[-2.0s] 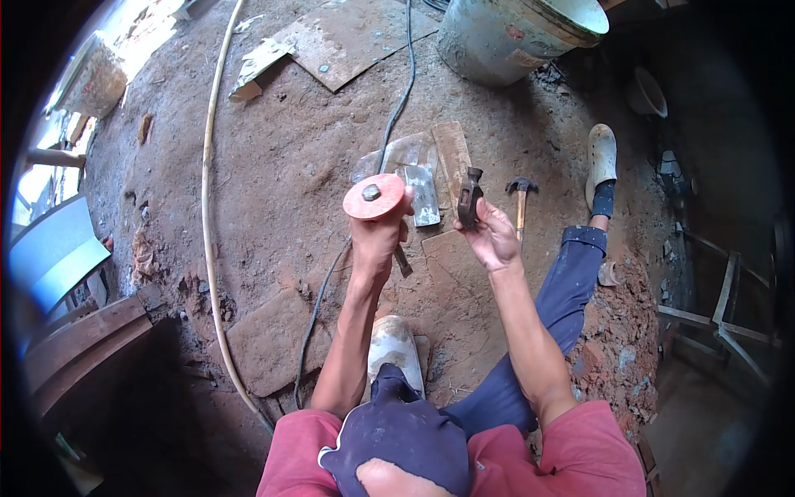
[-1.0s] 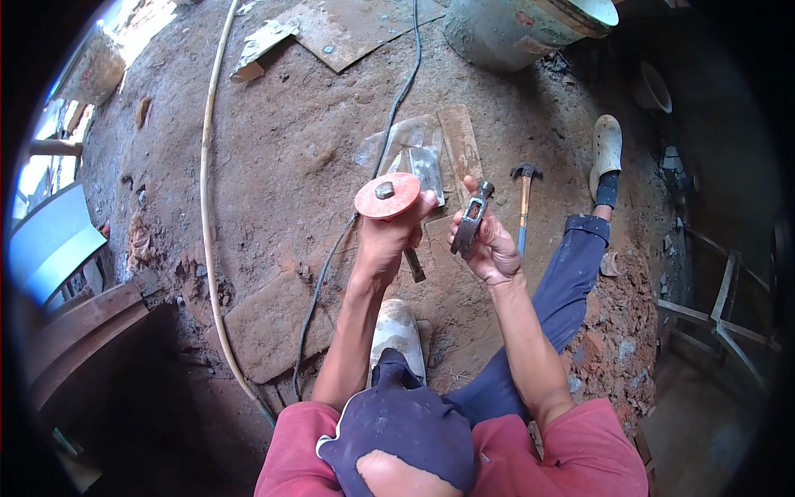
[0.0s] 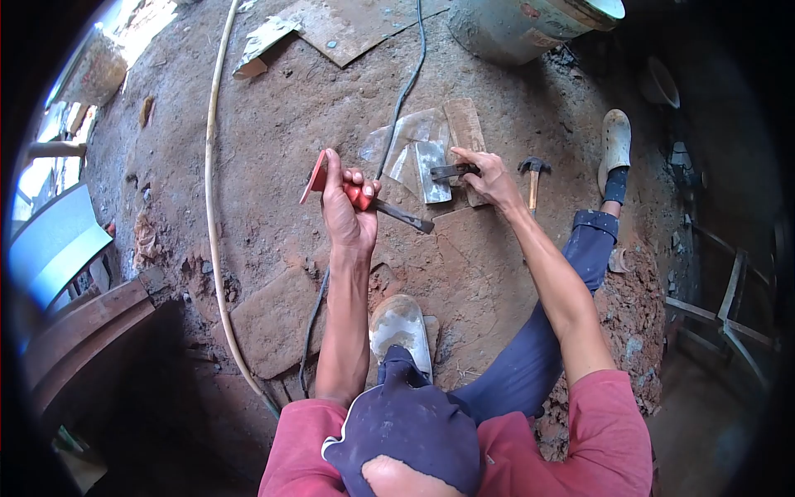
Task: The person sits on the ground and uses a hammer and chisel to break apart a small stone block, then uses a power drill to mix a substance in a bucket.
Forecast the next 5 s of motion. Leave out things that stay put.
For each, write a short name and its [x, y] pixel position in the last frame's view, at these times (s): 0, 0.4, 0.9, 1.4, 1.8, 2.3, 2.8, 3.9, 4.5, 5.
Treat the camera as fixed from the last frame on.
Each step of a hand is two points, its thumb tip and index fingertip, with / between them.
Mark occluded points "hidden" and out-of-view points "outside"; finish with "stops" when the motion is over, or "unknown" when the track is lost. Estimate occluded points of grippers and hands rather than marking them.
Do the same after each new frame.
steel chisel with red hand guard: [360, 198] [411, 113] [499, 127] [504, 137] [508, 145] stops
dark hammer head without handle: [452, 171] [461, 174] [466, 181] [466, 181] [466, 181] hidden hidden hidden hidden hidden
claw hammer with orange and blue handle: [533, 196] [533, 196] [533, 196] [533, 200] [533, 199] [597, 184] [625, 208] [762, 293] [580, 195] [665, 179]
left hand: [328, 151]/[345, 171] [435, 97]/[438, 107] [507, 135]/[509, 125] [509, 143]/[514, 135] [514, 153]/[515, 144] [513, 164]/[521, 148] [518, 158]/[522, 144] [515, 167]/[517, 147] stops
right hand: [466, 174]/[454, 145] [470, 180]/[473, 143] [520, 212]/[536, 194] [525, 209]/[541, 203] [527, 200]/[537, 202] [597, 209]/[582, 191] [621, 232]/[590, 218] [737, 292]/[696, 252] [610, 211]/[576, 233] [676, 215]/[631, 235]

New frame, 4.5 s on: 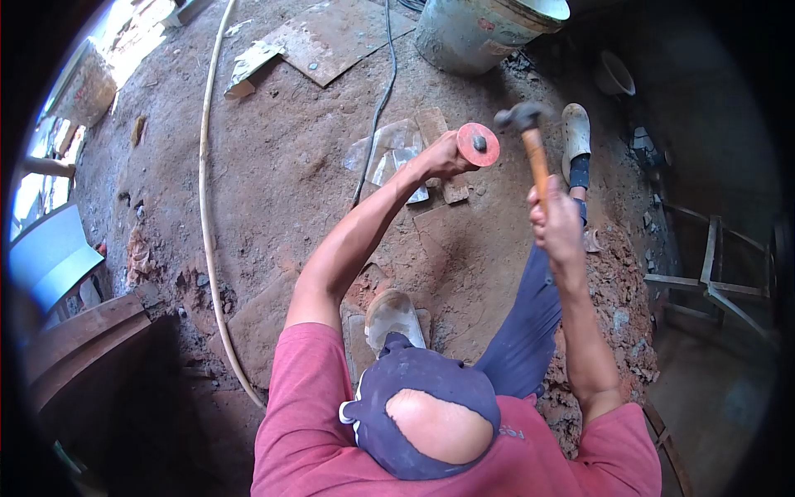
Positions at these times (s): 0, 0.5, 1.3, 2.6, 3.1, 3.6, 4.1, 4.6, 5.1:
claw hammer with orange and blue handle: [538, 164] [603, 134] [512, 172] [716, 199] [737, 270] [656, 174] [519, 168] [536, 164] [665, 135]
right hand: [565, 172]/[541, 198] [618, 160]/[586, 186] [550, 199]/[546, 207] [763, 216]/[725, 202] [721, 254]/[689, 217] [649, 221]/[619, 215] [620, 210]/[587, 211] [590, 179]/[569, 205] [675, 157]/[647, 173]

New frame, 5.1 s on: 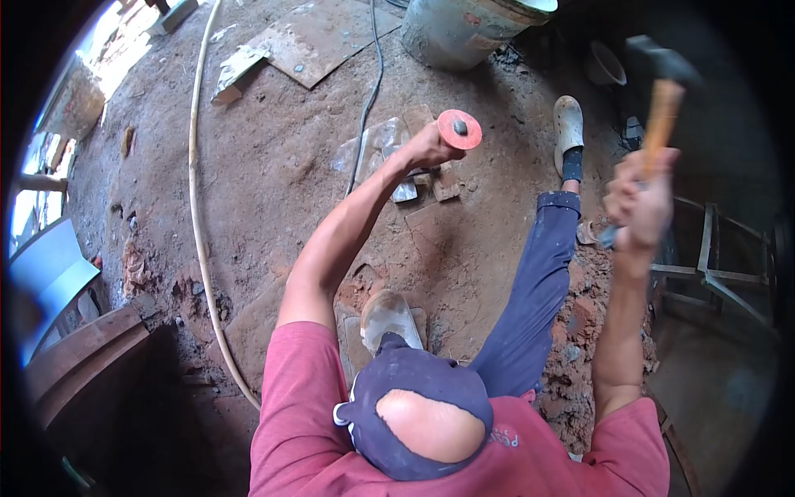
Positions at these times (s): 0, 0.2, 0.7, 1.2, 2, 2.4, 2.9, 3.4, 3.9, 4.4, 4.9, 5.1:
steel chisel with red hand guard: [457, 132] [457, 133] [452, 131] [456, 132] [380, 109] [341, 151] [337, 179] [296, 183] [309, 179] [289, 178] [299, 163] [317, 146]
dark hammer head without handle: hidden hidden hidden hidden [423, 163] [404, 169] [410, 187] [339, 181] [386, 177] [388, 173] [386, 171] [388, 164]
claw hammer with orange and blue handle: [658, 127] [631, 152] [494, 166] [511, 161] [569, 198] [503, 207] [473, 176] [470, 189] [461, 176] [451, 180] [459, 172] [451, 157]
small grey stone block: [404, 189] [404, 189] [404, 189] [404, 189] [404, 189] [415, 196] [430, 212] [421, 223] [417, 201] [413, 207] [413, 178] [413, 174]
left hand: [466, 152]/[467, 135] [468, 153]/[469, 136] [464, 145]/[466, 129] [466, 154]/[468, 136] [414, 108]/[407, 117] [330, 121]/[325, 142] [313, 147]/[313, 167] [268, 161]/[271, 182] [270, 155]/[277, 176] [312, 140]/[311, 164] [326, 124]/[327, 153] [344, 108]/[342, 134]
right hand: [668, 149]/[640, 166] [632, 205]/[599, 207] [540, 192]/[538, 209] [561, 166]/[546, 199] [577, 214]/[553, 238] [510, 225]/[496, 251] [430, 213]/[457, 210] [436, 226]/[462, 218] [423, 207]/[445, 200] [426, 215]/[438, 207] [420, 194]/[439, 197] [421, 186]/[436, 184]

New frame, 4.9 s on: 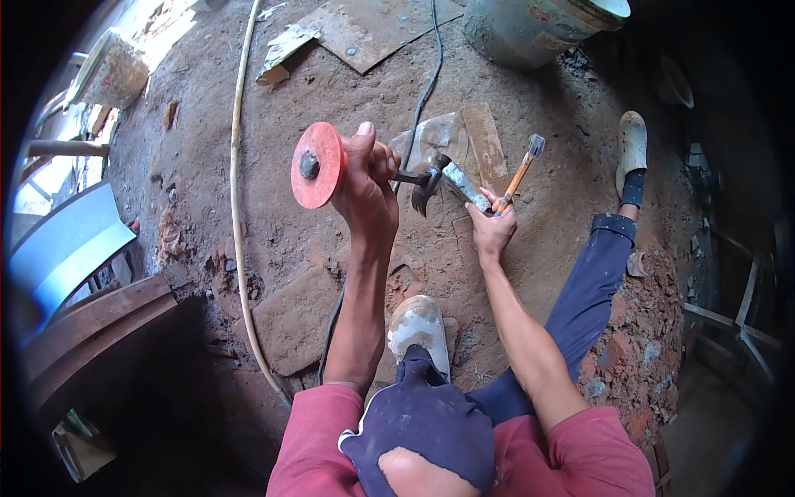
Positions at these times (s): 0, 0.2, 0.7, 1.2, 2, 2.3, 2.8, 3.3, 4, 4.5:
steel chisel with red hand guard: [330, 166] [354, 148] [391, 123] [389, 123] [348, 145] [352, 147] [343, 155] [348, 156] [412, 109] [369, 116]
dark hammer head without handle: [429, 184] [433, 175] [456, 161] [450, 158] [426, 172] [432, 172] [424, 181] [424, 181] [460, 153] [436, 154]
claw hammer with orange and blue handle: [515, 183] [509, 165] [506, 173] [519, 169] [579, 177] [571, 191] [558, 171] [516, 146] [499, 160] [481, 167]
small grey stone block: [463, 185] [465, 181] [470, 172] [463, 169] [463, 169] [463, 169] [463, 169] [463, 169] [470, 174] [454, 178]
short brown wooden plank: [486, 148] [486, 148] [486, 148] [486, 148] [543, 196] [543, 194] [528, 159] [486, 147] [499, 155] [499, 155]
left hand: [364, 124]/[364, 157] [387, 106]/[383, 135] [424, 90]/[418, 112] [416, 89]/[418, 106] [368, 109]/[366, 123] [370, 110]/[372, 128] [355, 117]/[368, 144] [363, 119]/[371, 140] [441, 84]/[441, 97] [393, 82]/[393, 102]
right hand: [471, 201]/[490, 207] [473, 192]/[489, 192] [461, 188]/[482, 189] [482, 190]/[510, 187] [573, 203]/[583, 188] [528, 182]/[546, 207] [510, 178]/[535, 177] [482, 177]/[507, 159] [457, 189]/[486, 181] [453, 197]/[473, 196]

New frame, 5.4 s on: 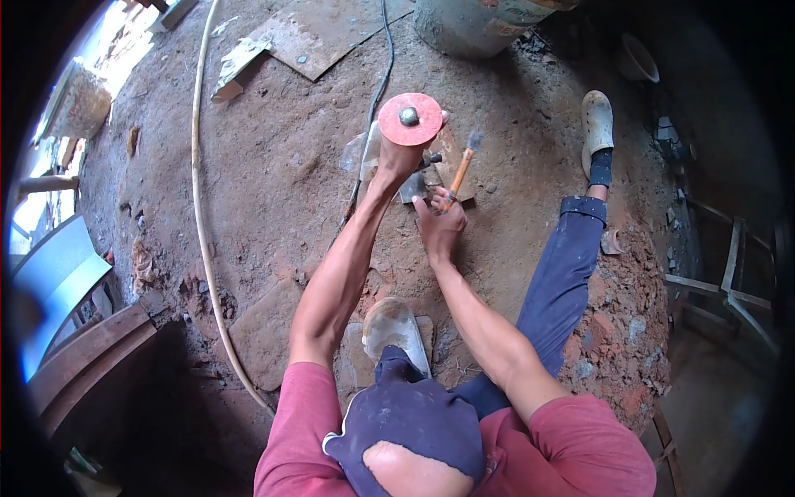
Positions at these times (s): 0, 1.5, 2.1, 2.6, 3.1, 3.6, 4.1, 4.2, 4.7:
steel chisel with red hand guard: [410, 122] [453, 119] stops
claw hammer with orange and blue handle: [460, 175] [684, 191] [574, 110] [611, 131] hidden hidden hidden [665, 148] [507, 147]
left hand: [445, 115]/[431, 130] [467, 133]/[467, 123] [464, 131]/[465, 123] [465, 135]/[464, 123] [462, 132]/[463, 124] [463, 132]/[463, 124] [465, 133]/[466, 121] stops
right hand: [415, 195]/[437, 191] [668, 259]/[619, 240] [612, 167]/[578, 211] [603, 176]/[572, 217] unknown

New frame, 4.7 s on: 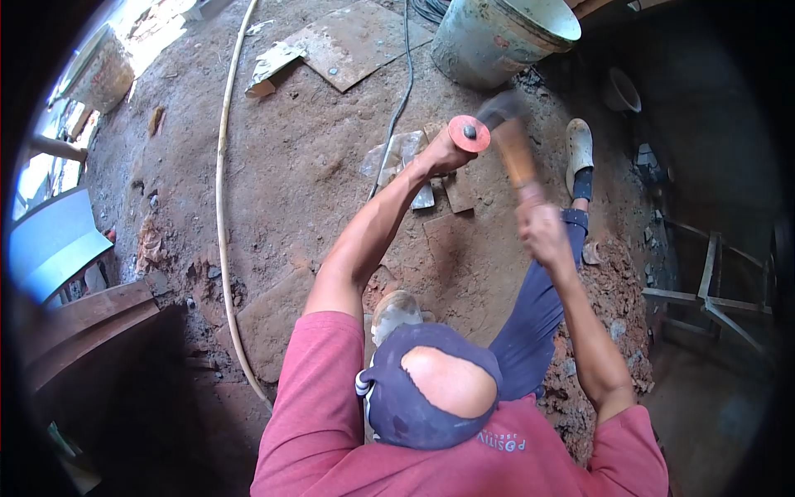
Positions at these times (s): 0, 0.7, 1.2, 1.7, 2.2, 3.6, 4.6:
steel chisel with red hand guard: [467, 135] [465, 133] [377, 108] [384, 118] [366, 173] [378, 160] [358, 207]
dark hammer head without handle: hidden hidden [433, 161] [446, 167] [412, 176] [426, 172] [396, 241]
claw hammer with orange and blue handle: [518, 155] [610, 161] [508, 209] [480, 224] [497, 214] [542, 172] [485, 214]
left hand: [477, 153]/[479, 142] [473, 149]/[476, 139] [413, 104]/[406, 111] [418, 112]/[411, 122] [346, 146]/[345, 165] [412, 144]/[403, 158] [374, 204]/[364, 211]
right hand: [571, 202]/[558, 222] [610, 189]/[582, 205] [517, 230]/[501, 247] [486, 243]/[475, 261] [502, 238]/[485, 257] [515, 207]/[501, 226] [413, 236]/[425, 220]

